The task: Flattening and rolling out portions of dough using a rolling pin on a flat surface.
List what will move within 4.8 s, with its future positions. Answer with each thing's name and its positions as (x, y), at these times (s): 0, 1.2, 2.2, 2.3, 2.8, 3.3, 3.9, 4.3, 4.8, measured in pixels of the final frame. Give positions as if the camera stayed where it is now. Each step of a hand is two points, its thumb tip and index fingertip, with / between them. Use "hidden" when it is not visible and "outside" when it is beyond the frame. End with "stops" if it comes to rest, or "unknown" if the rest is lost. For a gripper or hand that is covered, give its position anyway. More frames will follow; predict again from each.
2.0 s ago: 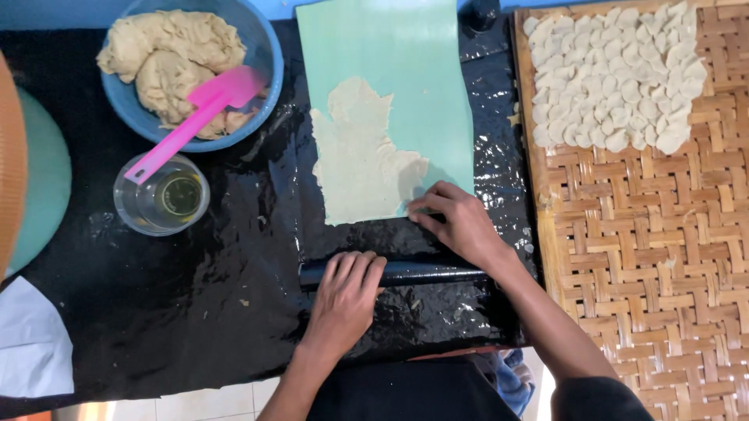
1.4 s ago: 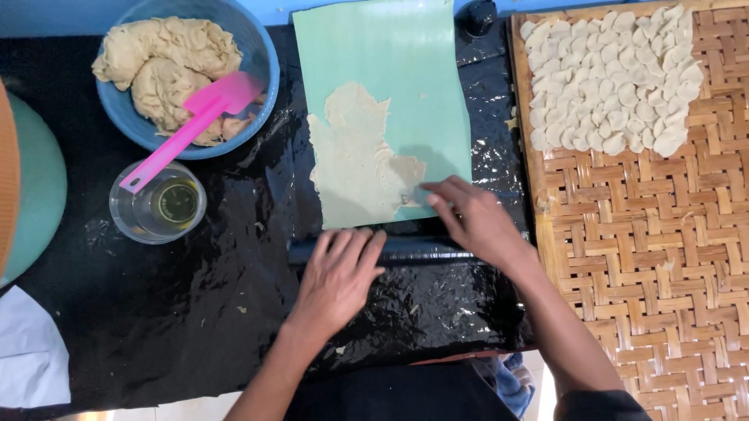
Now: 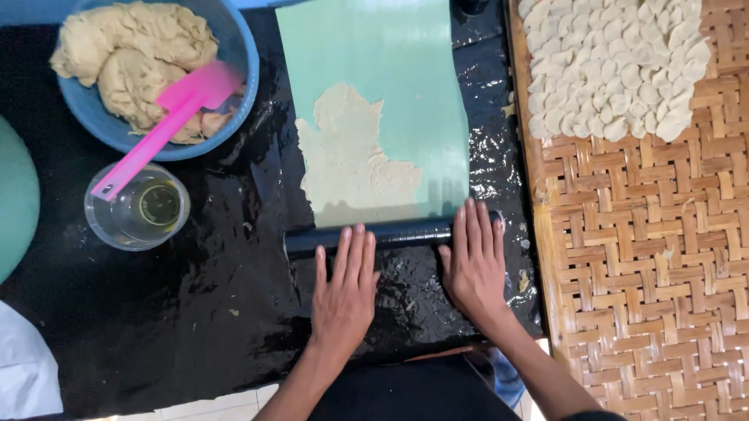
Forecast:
black rolling pin: (393, 233) (384, 201) (377, 142) (374, 136) (365, 128) (368, 141) (385, 172) (380, 161) (398, 211)
left hand: (379, 274)/(369, 235) (389, 215)/(354, 172) (381, 85)/(341, 40) (378, 81)/(343, 37) (364, 154)/(348, 114) (387, 175)/(348, 128) (372, 199)/(356, 161) (384, 179)/(351, 132) (405, 274)/(374, 223)
right hand: (444, 245)/(464, 208) (415, 194)/(427, 151) (406, 72)/(423, 34) (410, 57)/(427, 25) (407, 60)/(405, 61) (403, 111)/(412, 65) (442, 175)/(443, 141) (428, 119)/(440, 86) (454, 228)/(471, 188)

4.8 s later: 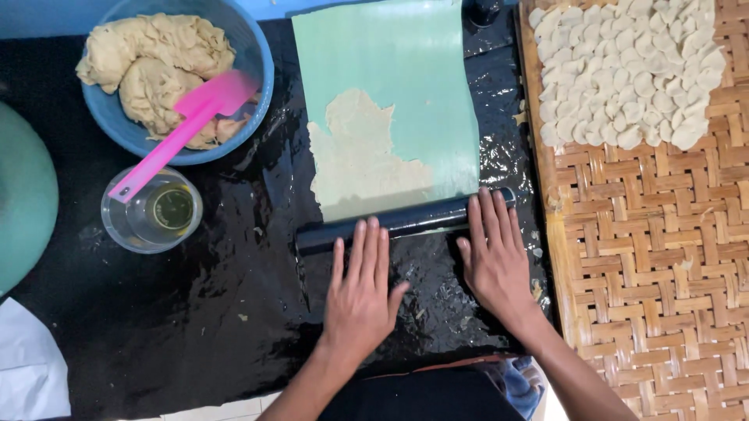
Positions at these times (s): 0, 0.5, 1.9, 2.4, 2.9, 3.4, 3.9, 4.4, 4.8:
black rolling pin: (405, 221) (406, 248) (445, 152) stops
pink spatula: (185, 130) (185, 130) (141, 101) (173, 99) (194, 80) (161, 90) (197, 91) (205, 109) (187, 84)
small piece of dough: hidden hidden hidden hidden hidden (223, 40) (237, 50) (249, 60) (289, 48)
left hand: (411, 283)/(380, 230) (385, 275)/(377, 247) (155, 89)/(158, 97) (194, 87)/(195, 90) (191, 101)/(190, 106) (169, 80)/(169, 85) (213, 87)/(211, 89) (213, 90)/(211, 127) (197, 96)/(181, 84)
right hand: (461, 237)/(478, 196) (463, 257)/(463, 220) (338, 121)/(351, 88) (254, 81)/(273, 33) (249, 84)/(277, 32) (251, 75)/(286, 21) (255, 85)/(285, 32) (255, 81)/(278, 26) (288, 53)/(290, 30)

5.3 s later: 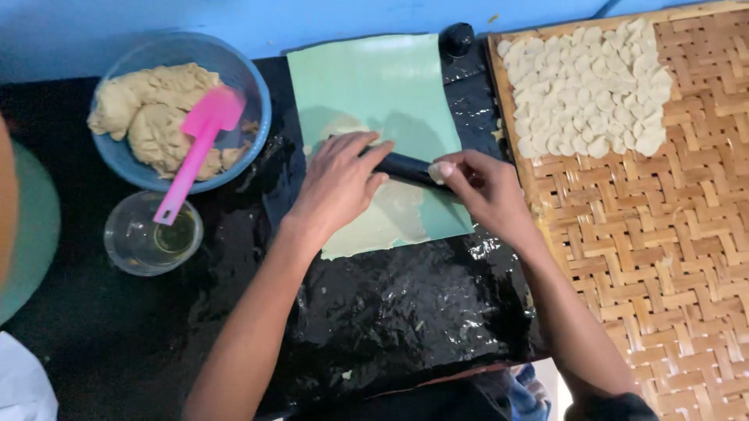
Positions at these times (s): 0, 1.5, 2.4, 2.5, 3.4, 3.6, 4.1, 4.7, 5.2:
black rolling pin: (431, 175) (386, 164) (389, 211) (387, 214) (373, 200) (378, 202) (381, 219) (377, 202) (377, 187)
small piece of dough: (439, 172) (428, 209) hidden hidden (413, 217) stops
left hand: (381, 174)/(383, 141) (347, 212)/(333, 183) (372, 231)/(377, 197) (371, 234)/(375, 200) (387, 167)/(365, 144) (388, 219)/(377, 187) (396, 237)/(386, 201) (386, 216)/(391, 180) (394, 172)/(374, 134)
right hand: (447, 161)/(441, 167) (439, 231)/(428, 200) (436, 189)/(447, 159) (433, 196)/(446, 161) (432, 122)/(453, 100) (457, 122)/(451, 113) (434, 189)/(436, 167) (437, 182)/(444, 159) (430, 145)/(438, 112)

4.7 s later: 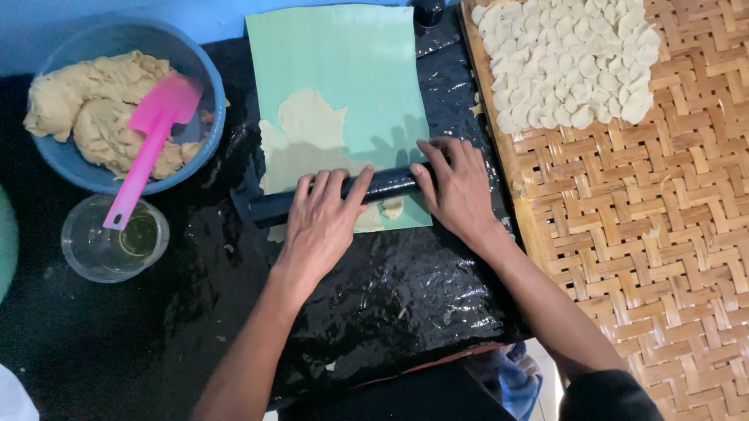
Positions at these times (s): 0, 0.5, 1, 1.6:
black rolling pin: (356, 191) (355, 172) (356, 201) (360, 169)
left hand: (364, 208)/(367, 170) (370, 159)/(346, 118) (369, 215)/(360, 183) (372, 139)/(348, 103)
right hand: (416, 168)/(422, 143) (407, 126)/(414, 89) (423, 155)/(428, 145) (409, 123)/(420, 85)

